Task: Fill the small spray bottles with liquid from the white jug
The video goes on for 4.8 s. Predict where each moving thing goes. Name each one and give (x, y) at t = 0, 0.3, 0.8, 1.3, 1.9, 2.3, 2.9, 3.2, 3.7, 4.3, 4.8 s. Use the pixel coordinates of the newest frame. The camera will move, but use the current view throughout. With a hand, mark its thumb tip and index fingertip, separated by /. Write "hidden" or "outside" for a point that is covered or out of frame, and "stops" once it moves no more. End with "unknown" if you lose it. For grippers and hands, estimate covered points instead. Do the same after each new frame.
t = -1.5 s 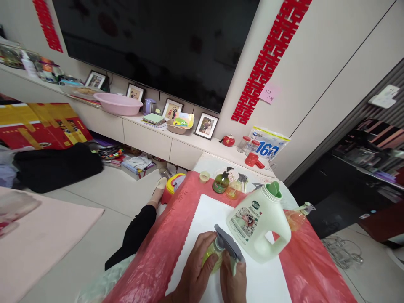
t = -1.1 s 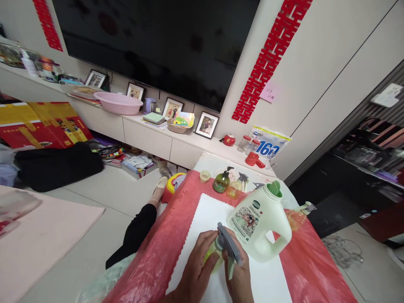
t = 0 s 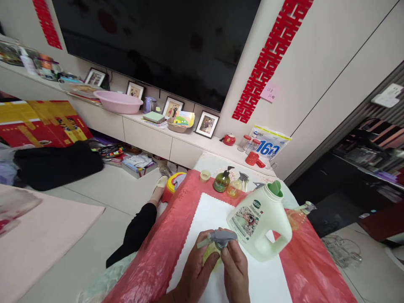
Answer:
ribbed yellow spray bottle with grey trigger: (215, 249) (215, 247) (215, 247) (215, 247) (215, 247) (214, 247) (214, 248) (214, 247) (214, 247) (214, 250) (226, 259)
left hand: (217, 251)/(220, 232) (216, 251)/(220, 234) (216, 252)/(220, 235) (216, 252)/(220, 235) (215, 252)/(220, 233) (215, 253)/(219, 235) (214, 253)/(219, 235) (215, 251)/(219, 233) (215, 252)/(219, 233) (216, 260)/(216, 234) (226, 286)/(214, 239)
right hand: (222, 248)/(217, 235) (218, 247)/(221, 231) (218, 248)/(220, 231) (219, 248)/(221, 232) (218, 247)/(221, 231) (219, 247)/(220, 228) (221, 244)/(220, 227) (219, 245)/(221, 233) (217, 244)/(219, 232) (219, 244)/(220, 230) (245, 252)/(244, 239)

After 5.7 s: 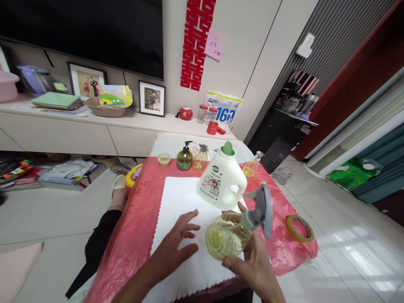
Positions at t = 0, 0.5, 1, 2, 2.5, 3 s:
ribbed yellow spray bottle with grey trigger: (229, 236) (230, 241) (219, 228) (270, 185) (261, 177) hidden
left hand: (196, 244)/(197, 213) (215, 248)/(225, 220) (219, 252)/(206, 213) (180, 211)/(177, 199) stops
right hand: (224, 255)/(236, 210) (238, 272)/(233, 208) (220, 247)/(232, 217) (261, 185)/(276, 176) (256, 173)/(267, 168) unknown

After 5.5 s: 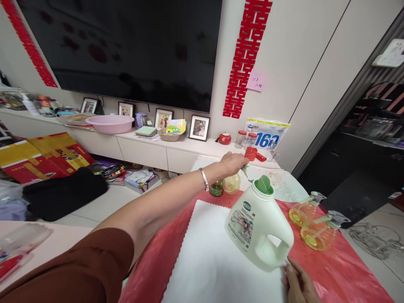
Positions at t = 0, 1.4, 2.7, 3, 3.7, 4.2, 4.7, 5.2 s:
smooth clear yellow spray bottle: (232, 182) outside (209, 302) (210, 285) (212, 282) (214, 290) (209, 282) (225, 283)
grey trigger spray head with tube: (243, 165) (218, 232) (201, 236) (194, 229) (189, 225) (191, 226) (184, 221) (173, 208)
left hand: (239, 165)/(242, 168) (201, 243)/(215, 226) (203, 260)/(211, 242) (198, 249)/(205, 234) (196, 243)/(201, 227) (195, 245)/(201, 228) (193, 238)/(195, 224) (179, 220)/(179, 213)

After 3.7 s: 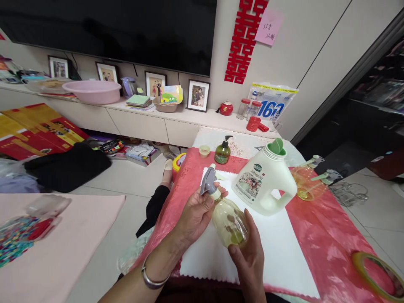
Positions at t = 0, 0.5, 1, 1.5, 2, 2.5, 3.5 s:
smooth clear yellow spray bottle: (230, 223) (230, 228) (225, 223) (237, 224) (253, 227) (254, 228) (231, 209)
grey trigger spray head with tube: (210, 183) (211, 184) (203, 180) (191, 170) (189, 155) (215, 168) (215, 174)
left hand: (217, 196)/(218, 185) (217, 198)/(218, 186) (213, 193)/(212, 183) (198, 180)/(196, 175) (199, 164)/(195, 157) (219, 178)/(215, 172) (240, 228)/(229, 193)
right hand: (233, 241)/(245, 213) (248, 236)/(235, 212) (225, 241)/(240, 211) (237, 239)/(249, 213) (258, 240)/(265, 218) (261, 244)/(264, 220) (261, 228)/(262, 214)

